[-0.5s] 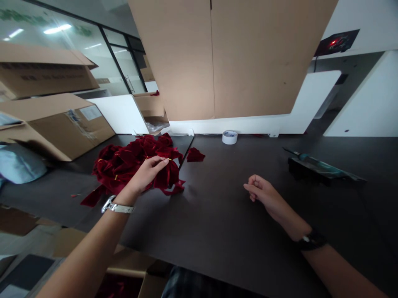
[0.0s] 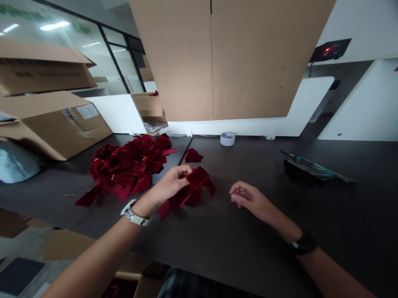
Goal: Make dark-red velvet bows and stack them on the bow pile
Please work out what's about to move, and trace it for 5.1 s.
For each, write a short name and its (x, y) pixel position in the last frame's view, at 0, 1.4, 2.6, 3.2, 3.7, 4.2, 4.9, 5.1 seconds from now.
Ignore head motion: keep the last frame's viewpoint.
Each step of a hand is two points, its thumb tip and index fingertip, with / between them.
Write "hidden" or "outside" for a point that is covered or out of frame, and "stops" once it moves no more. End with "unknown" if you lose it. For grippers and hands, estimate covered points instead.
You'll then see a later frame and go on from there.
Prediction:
dark-red velvet bow with gold tie: (191, 185) (228, 211) stops
small dark-red velvet strip: hidden hidden (192, 145) (226, 198) (227, 196) (230, 192) (226, 193) (227, 193)
left hand: (200, 179)/(190, 180) (193, 161)/(194, 161) (192, 150)/(192, 151) (224, 194)/(225, 194) (231, 190)/(228, 193) (231, 190)/(230, 196) (232, 198)/(232, 197) (232, 196)/(231, 195)
right hand: (230, 196)/(232, 196) (227, 203)/(222, 198) (236, 187)/(232, 188) (229, 199)/(227, 185) (231, 196)/(230, 198) (232, 192)/(234, 195) (232, 193)/(233, 192) (235, 189)/(239, 194)

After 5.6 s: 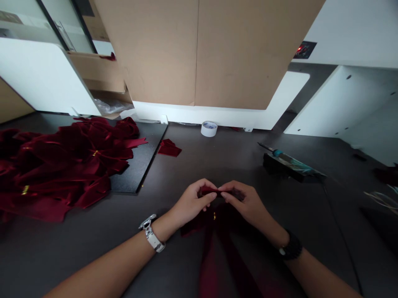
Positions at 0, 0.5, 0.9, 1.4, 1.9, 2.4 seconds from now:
left hand: (218, 194)/(216, 192) (213, 189)/(215, 187) (213, 189)/(216, 186) (213, 189)/(213, 189) (212, 187)/(211, 186) (214, 189)/(212, 192)

